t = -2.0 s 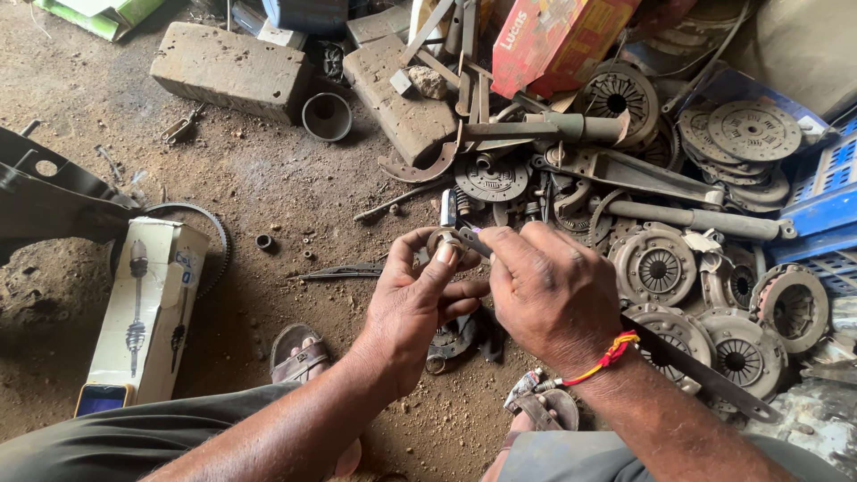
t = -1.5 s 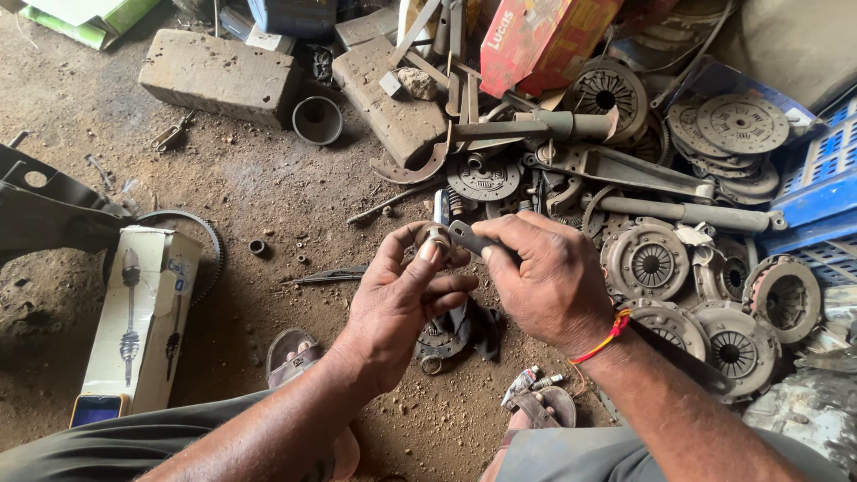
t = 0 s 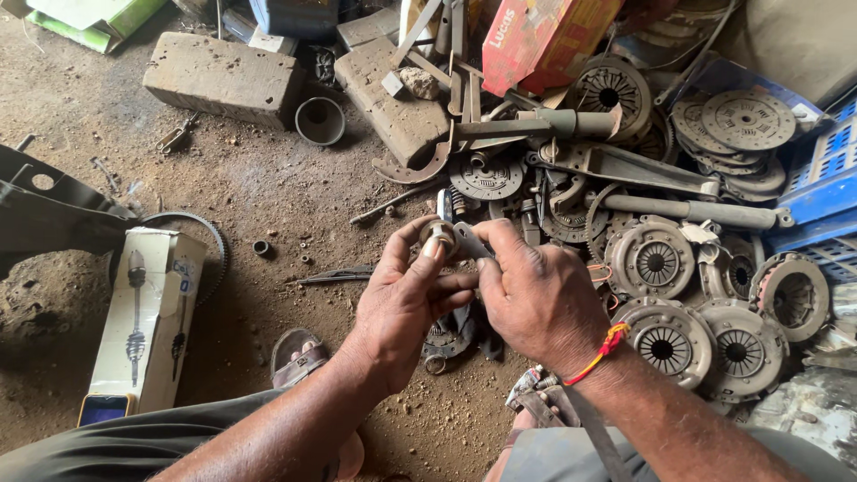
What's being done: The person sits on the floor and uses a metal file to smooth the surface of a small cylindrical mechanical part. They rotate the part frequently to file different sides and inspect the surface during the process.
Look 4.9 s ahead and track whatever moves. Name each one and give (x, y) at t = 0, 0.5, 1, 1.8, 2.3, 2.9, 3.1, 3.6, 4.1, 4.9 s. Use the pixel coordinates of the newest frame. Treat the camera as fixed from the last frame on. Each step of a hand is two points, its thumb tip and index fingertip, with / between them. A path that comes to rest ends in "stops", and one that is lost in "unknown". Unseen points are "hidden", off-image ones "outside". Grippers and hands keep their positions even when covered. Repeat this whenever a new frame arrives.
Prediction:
long flat hacksaw blade (file): (568, 388) (583, 374) (562, 361) (557, 371) (559, 386) (581, 368) (574, 372) (546, 379) (550, 372) (566, 400)
small cylindrical metal part: (439, 240) (443, 240) (430, 240) (441, 240) (448, 246) (442, 250) (438, 247) (435, 257) (431, 246) (441, 251)
left hand: (432, 241)/(436, 221) (438, 245)/(450, 225) (406, 228)/(438, 236) (430, 239)/(442, 221) (444, 247)/(451, 226) (434, 244)/(455, 234) (430, 241)/(446, 235) (414, 225)/(435, 259) (406, 222)/(434, 245) (422, 226)/(445, 246)
right hand: (486, 257)/(477, 232) (489, 256)/(478, 229) (491, 250)/(483, 221) (484, 256)/(475, 217) (487, 261)/(473, 227) (490, 271)/(469, 247) (484, 265)/(472, 242) (463, 271)/(454, 284) (472, 256)/(475, 251) (476, 267)/(468, 241)

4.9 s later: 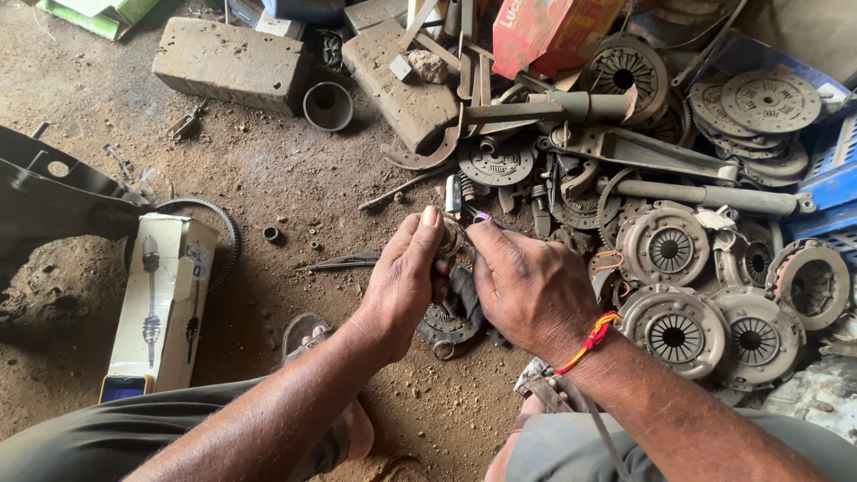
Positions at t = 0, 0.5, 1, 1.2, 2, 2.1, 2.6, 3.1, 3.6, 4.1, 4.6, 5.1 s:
long flat hacksaw blade (file): (573, 388) (582, 383) (572, 370) (565, 367) (552, 386) (553, 372) (562, 369) (557, 360) (565, 356) (569, 360) (574, 365) (591, 363)
left hand: (428, 212)/(452, 233) (439, 222)/(452, 253) (425, 221)/(453, 233) (423, 218)/(444, 239) (438, 227)/(456, 238) (434, 224)/(452, 246) (411, 211)/(444, 242) (418, 211)/(444, 232) (419, 218)/(444, 216) (428, 222)/(441, 213) (441, 227)/(442, 215) (446, 240)/(458, 227)
right hand: (482, 253)/(474, 227) (487, 251)/(482, 248) (477, 251)/(486, 256) (476, 251)/(485, 249) (479, 254)/(476, 240) (475, 251)/(480, 254) (469, 249)/(469, 265) (475, 251)/(475, 249) (483, 244)/(490, 243) (481, 246)/(495, 248) (480, 249)/(490, 244) (484, 254)/(491, 256)

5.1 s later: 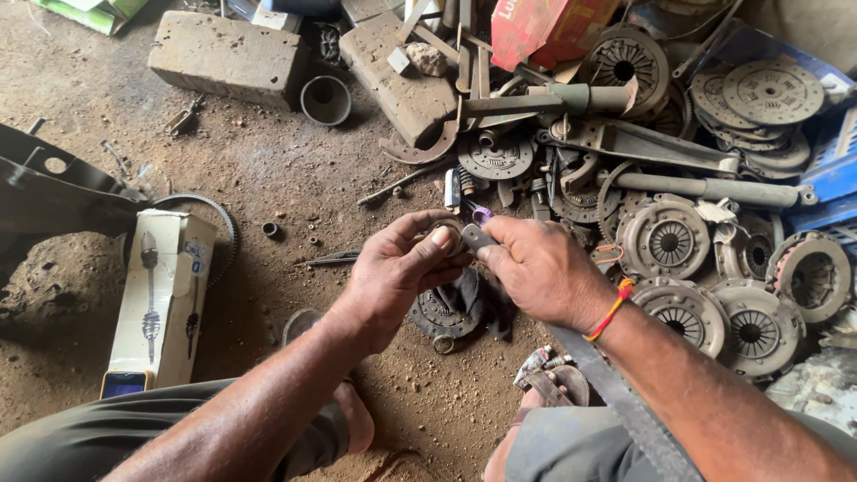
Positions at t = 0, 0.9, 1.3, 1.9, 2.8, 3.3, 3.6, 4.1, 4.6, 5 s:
long flat hacksaw blade (file): (587, 356) (590, 360) (568, 359) (568, 347) (553, 354) (556, 355) (560, 351) (562, 359) (552, 363) (574, 361)
small cylindrical metal part: (451, 238) (444, 239) (432, 236) (428, 226) (445, 233) (442, 234) (442, 233) (449, 233) (453, 241) (450, 243)
left hand: (441, 235)/(453, 221) (429, 222)/(449, 234) (412, 206)/(429, 227) (402, 206)/(436, 226) (433, 224)/(440, 225) (420, 221)/(447, 231) (418, 223)/(440, 226) (437, 226)/(447, 218) (446, 235)/(451, 218) (433, 229)/(453, 229)
right hand: (480, 248)/(487, 251) (474, 244)/(476, 262) (471, 254)/(473, 269) (477, 242)/(482, 259) (473, 246)/(486, 247) (474, 244)/(486, 241) (475, 241)/(486, 243) (476, 241)/(481, 236) (478, 243)/(484, 245) (476, 248)/(479, 266)

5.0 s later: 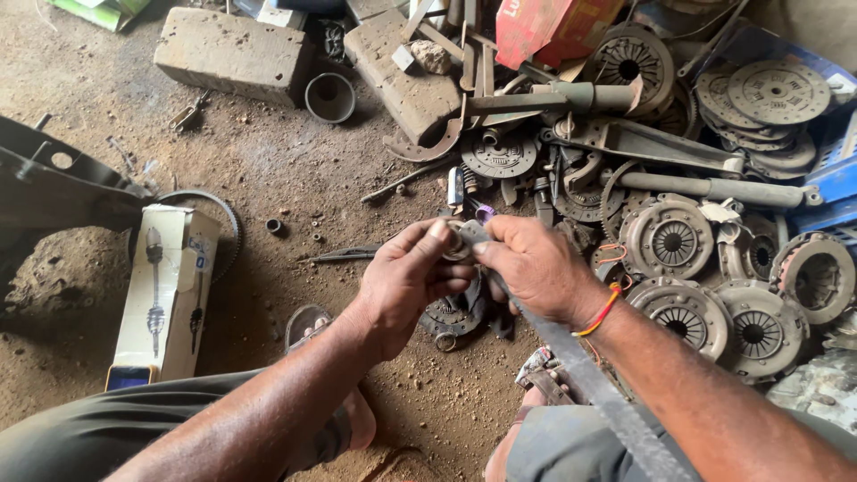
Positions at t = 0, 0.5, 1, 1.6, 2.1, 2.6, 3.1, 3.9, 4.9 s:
long flat hacksaw blade (file): (577, 361) (553, 344) (542, 365) (562, 352) (564, 384) (550, 351) (548, 362) (542, 352) (517, 341)
small cylindrical metal part: (455, 242) (442, 231) (456, 246) (452, 231) (422, 207) (444, 226) (453, 235) (457, 236) (444, 226)
left hand: (438, 228)/(458, 228) (418, 218)/(446, 224) (441, 229)/(458, 238) (436, 209)/(452, 222) (398, 183)/(418, 204) (429, 201)/(444, 218) (437, 208)/(447, 226) (445, 215)/(457, 228) (422, 212)/(445, 224)
right hand: (481, 247)/(483, 266) (489, 242)/(480, 196) (478, 254)/(461, 206) (493, 236)/(483, 197) (479, 279)/(459, 243) (493, 243)/(475, 194) (488, 254)/(465, 211) (489, 241)/(469, 201) (476, 250)/(468, 211)

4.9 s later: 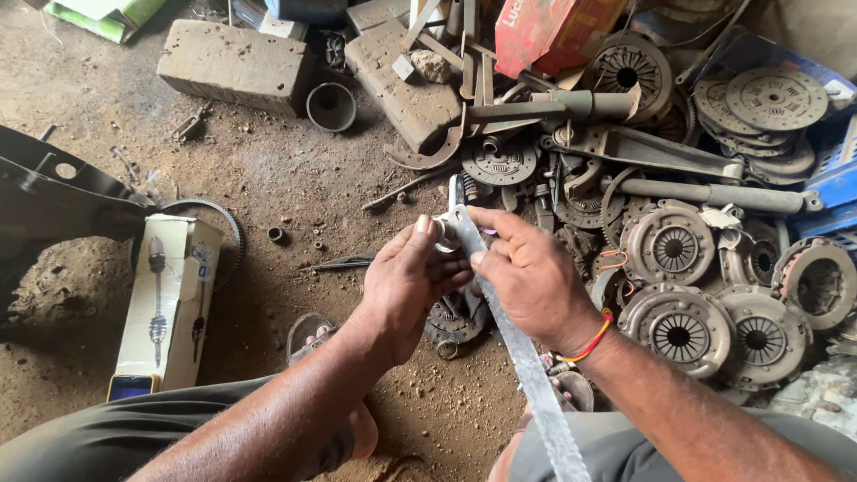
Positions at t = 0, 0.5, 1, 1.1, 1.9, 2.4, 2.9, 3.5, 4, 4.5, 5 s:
long flat hacksaw blade (file): (521, 348) (552, 365) (563, 360) (572, 357) (545, 368) (543, 351) (510, 351) (514, 394) (529, 353) (537, 334) (535, 340)
small cylindrical metal part: (446, 234) (444, 237) (444, 233) (435, 232) (428, 219) (461, 247) (453, 249) (415, 200) (437, 222) stops
left hand: (424, 221)/(447, 232) (418, 214)/(452, 234) (423, 218)/(449, 226) (413, 216)/(439, 229) (391, 203)/(448, 219) (440, 224)/(471, 244) (432, 222)/(463, 242) (384, 182)/(412, 191) (418, 204)/(436, 212) (418, 197)/(441, 210) (421, 197)/(444, 222)
right hand: (478, 257)/(470, 219) (480, 254)/(464, 210) (492, 245)/(475, 201) (516, 235)/(497, 186) (479, 256)/(466, 208) (486, 246)/(470, 194) (484, 259)/(474, 188) (470, 302)/(444, 245) (485, 261)/(468, 207) (498, 237)/(488, 177) (501, 237)/(488, 184)

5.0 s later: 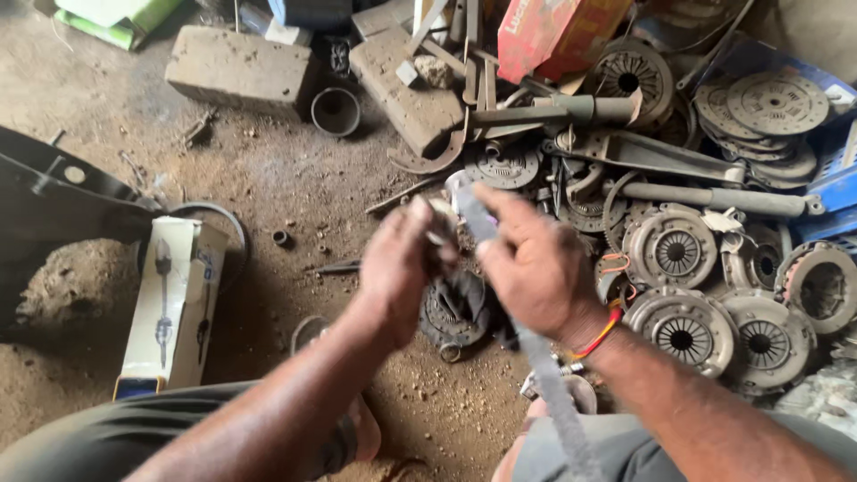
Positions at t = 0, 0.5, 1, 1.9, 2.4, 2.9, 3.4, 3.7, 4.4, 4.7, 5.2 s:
long flat hacksaw blade (file): (532, 340) (517, 327) (514, 335) (496, 332) (493, 343) (471, 341) (533, 302) (538, 290) (541, 276) (549, 251) (550, 242)
small cylindrical metal part: (441, 224) (462, 236) (462, 242) (456, 251) (463, 254) (453, 251) (445, 229) (470, 215) (486, 228) (485, 215) (482, 223)
left hand: (417, 201)/(441, 225) (442, 221)/(458, 225) (448, 225)/(465, 233) (442, 224)/(455, 238) (452, 231)/(468, 237) (440, 228)/(458, 233) (434, 216)/(447, 209) (470, 230)/(456, 193) (479, 234)/(476, 206) (470, 220)/(475, 193) (487, 248)/(480, 193)
right hand: (496, 239)/(483, 187) (499, 239)/(493, 186) (494, 244)/(486, 191) (492, 260)/(492, 189) (490, 255)/(490, 188) (476, 276)/(484, 198) (542, 220)/(553, 162) (547, 216)/(556, 161) (509, 228)/(493, 212) (510, 230)/(500, 200) (501, 236)/(498, 214)

